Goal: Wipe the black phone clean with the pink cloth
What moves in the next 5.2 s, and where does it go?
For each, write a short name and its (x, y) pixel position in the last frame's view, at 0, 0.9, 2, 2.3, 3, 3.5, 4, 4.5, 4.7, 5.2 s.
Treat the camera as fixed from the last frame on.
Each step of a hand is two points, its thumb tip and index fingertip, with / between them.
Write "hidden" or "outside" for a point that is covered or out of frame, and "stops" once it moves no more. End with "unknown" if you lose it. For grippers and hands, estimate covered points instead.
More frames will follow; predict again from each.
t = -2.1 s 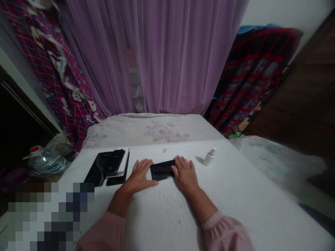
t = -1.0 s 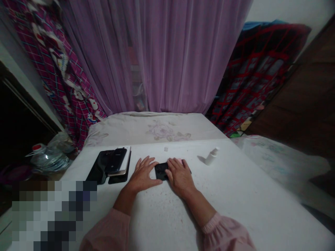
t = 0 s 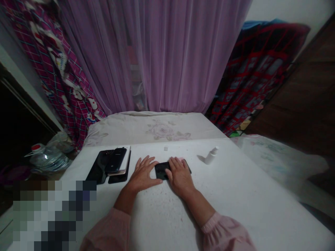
black phone: (172, 169) (171, 169) (170, 166) stops
pink cloth: (181, 162) (181, 163) (172, 163) (186, 161) (185, 162) (183, 162) (180, 163) (176, 163) (180, 163) (175, 164)
left hand: (161, 182)/(159, 164) (160, 181)/(158, 163) (159, 178)/(157, 161) stops
right hand: (167, 169)/(168, 160) (168, 170)/(167, 161) (163, 175)/(162, 164) (173, 167)/(175, 158) (170, 171)/(174, 158) (170, 171)/(173, 158) (167, 173)/(168, 160) (163, 176)/(164, 162) (167, 173)/(168, 160) (162, 176)/(164, 162)

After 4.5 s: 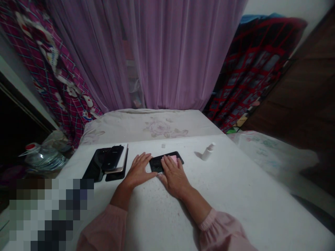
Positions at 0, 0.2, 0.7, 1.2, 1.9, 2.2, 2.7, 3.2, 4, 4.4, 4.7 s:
pink cloth: (173, 160) (177, 160) (172, 160) (176, 160) (170, 160) (184, 159) (182, 158) (172, 160) (178, 159) (175, 160) (184, 158)
right hand: (160, 173)/(162, 159) (164, 170)/(166, 157) (160, 173)/(161, 159) (163, 170)/(165, 157) (160, 172)/(161, 159) (170, 164)/(173, 154) (167, 165)/(170, 155) (161, 171)/(162, 158) (165, 167)/(167, 156) (163, 169)/(165, 157) (170, 163)/(172, 154)

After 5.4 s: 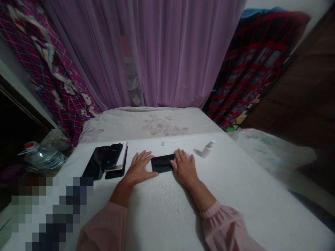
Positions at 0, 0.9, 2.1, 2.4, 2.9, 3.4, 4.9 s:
black phone: (167, 162) (168, 162) (168, 163) (167, 162) (168, 162) (167, 162) (162, 171)
pink cloth: (185, 155) (174, 157) (177, 157) (178, 157) (173, 158) (185, 156) (183, 156)
left hand: (156, 174)/(154, 158) (157, 174)/(154, 158) (156, 173)/(155, 158) (156, 174)/(154, 158) (157, 173)/(154, 157) (155, 169)/(152, 154) (161, 182)/(159, 159)
right hand: (171, 161)/(174, 151) (162, 167)/(164, 155) (162, 168)/(166, 155) (164, 168)/(166, 154) (160, 171)/(162, 156) (170, 160)/(171, 153) (189, 152)/(186, 148)

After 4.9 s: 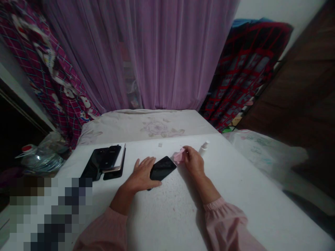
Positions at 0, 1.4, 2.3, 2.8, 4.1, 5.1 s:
pink cloth: (180, 156) (157, 167) (163, 166) (164, 165) (167, 165) (174, 162)
right hand: (186, 153)/(182, 149) (156, 170)/(151, 162) (158, 172)/(154, 162) (159, 170)/(156, 161) (163, 174)/(161, 161) (168, 168)/(168, 156)

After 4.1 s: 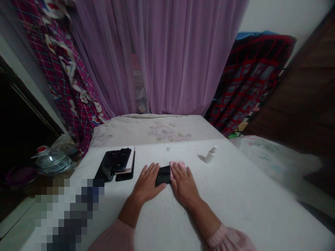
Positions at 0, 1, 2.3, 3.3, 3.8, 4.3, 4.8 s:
pink cloth: (176, 169) (183, 166) (182, 166) (176, 175) (184, 172) (177, 172) (182, 173)
right hand: (172, 177)/(170, 165) (177, 171)/(177, 160) (177, 174)/(175, 163) (170, 190)/(168, 172) (183, 179)/(179, 168) (174, 179)/(169, 175) (180, 178)/(176, 174)

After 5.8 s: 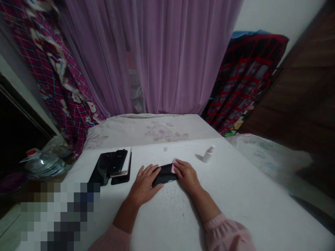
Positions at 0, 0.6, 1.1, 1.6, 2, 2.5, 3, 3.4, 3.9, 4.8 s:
pink cloth: (175, 167) (178, 169) (175, 166) (177, 168) (176, 167) (167, 170) (173, 168) (168, 170) (171, 167) (176, 167)
right hand: (176, 167)/(172, 163) (179, 169)/(179, 172) (176, 166)/(171, 162) (178, 167)/(177, 170) (176, 168)/(174, 167) (166, 175)/(162, 165) (173, 168)/(171, 162) (166, 176)/(164, 164) (170, 171)/(168, 162) (175, 165)/(174, 170)

